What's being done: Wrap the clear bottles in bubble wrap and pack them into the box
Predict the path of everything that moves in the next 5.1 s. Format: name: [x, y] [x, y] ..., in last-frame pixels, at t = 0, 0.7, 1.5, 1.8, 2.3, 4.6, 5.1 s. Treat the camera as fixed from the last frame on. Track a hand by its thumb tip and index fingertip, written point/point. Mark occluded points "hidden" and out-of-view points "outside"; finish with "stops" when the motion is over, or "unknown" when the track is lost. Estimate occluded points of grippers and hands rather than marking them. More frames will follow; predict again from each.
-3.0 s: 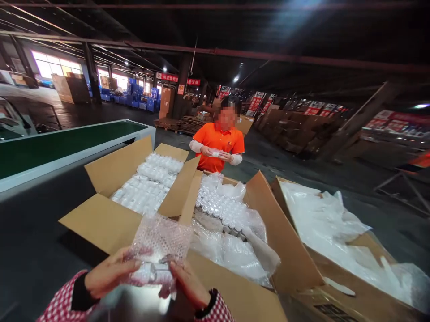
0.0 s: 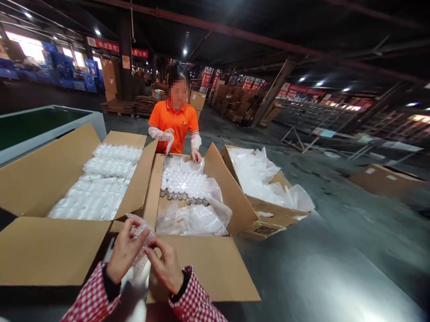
bubble wrap pouch: [139, 250] [141, 242] [137, 230] [123, 256] [117, 253] hidden hidden
clear bottle with white cap: hidden hidden [144, 224] [130, 250] [116, 269] hidden hidden
left hand: [149, 230]/[141, 225] [140, 232]/[135, 239] [136, 215]/[136, 226] [128, 225]/[127, 236] [88, 241]/[90, 248] unknown
right hand: [145, 250]/[144, 250] [190, 192]/[190, 188] [148, 229]/[145, 216] [127, 256]/[117, 257] [126, 257]/[125, 246] [164, 237]/[165, 237] [183, 210]/[185, 214]

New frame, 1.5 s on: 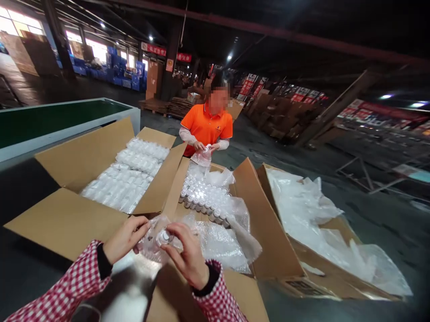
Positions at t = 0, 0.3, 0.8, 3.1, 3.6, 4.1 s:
bubble wrap pouch: [153, 240] [134, 266] [130, 263] hidden hidden hidden
clear bottle with white cap: [162, 238] [141, 261] [125, 282] hidden hidden hidden
bubble wrap pouch: hidden hidden hidden hidden [198, 237] [228, 236]
left hand: [155, 223]/[152, 234] [146, 233]/[142, 244] [107, 245]/[106, 251] unknown
right hand: [165, 245]/[165, 230] [138, 266]/[127, 264] [137, 268]/[137, 252] [178, 258]/[179, 255] [201, 227]/[202, 233] [243, 223]/[236, 220]

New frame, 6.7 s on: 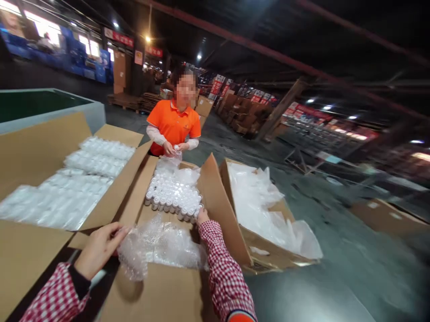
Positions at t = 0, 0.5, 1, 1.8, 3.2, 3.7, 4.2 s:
bubble wrap pouch: [136, 250] [137, 248] [139, 272] [127, 265] hidden hidden hidden
clear bottle with white cap: hidden [186, 214] [146, 257] [114, 293] hidden hidden hidden
bubble wrap pouch: hidden hidden hidden hidden [158, 238] [154, 233] [157, 206]
left hand: [130, 229]/[127, 237] [138, 217]/[134, 230] [147, 232]/[139, 253] [90, 279]/[100, 228] unknown

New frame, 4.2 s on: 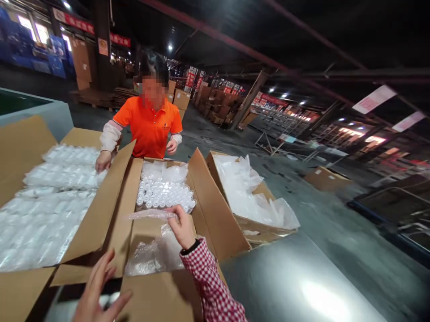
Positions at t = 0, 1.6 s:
bubble wrap pouch: [152, 215] [142, 268]
left hand: [120, 289]/[107, 256] [137, 249]/[134, 260]
right hand: [171, 217]/[168, 214] [186, 210]/[187, 207]

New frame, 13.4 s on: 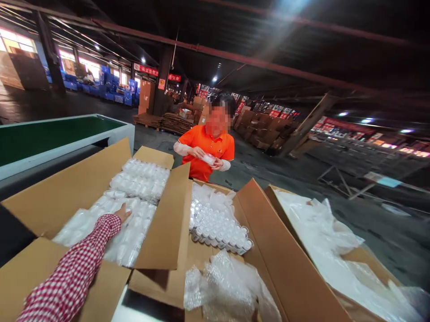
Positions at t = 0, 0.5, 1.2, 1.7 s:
bubble wrap pouch: [198, 288] [194, 289] [215, 277] outside
left hand: [133, 210]/[131, 206] [133, 219]/[132, 216] outside/[171, 309] outside/[222, 318]

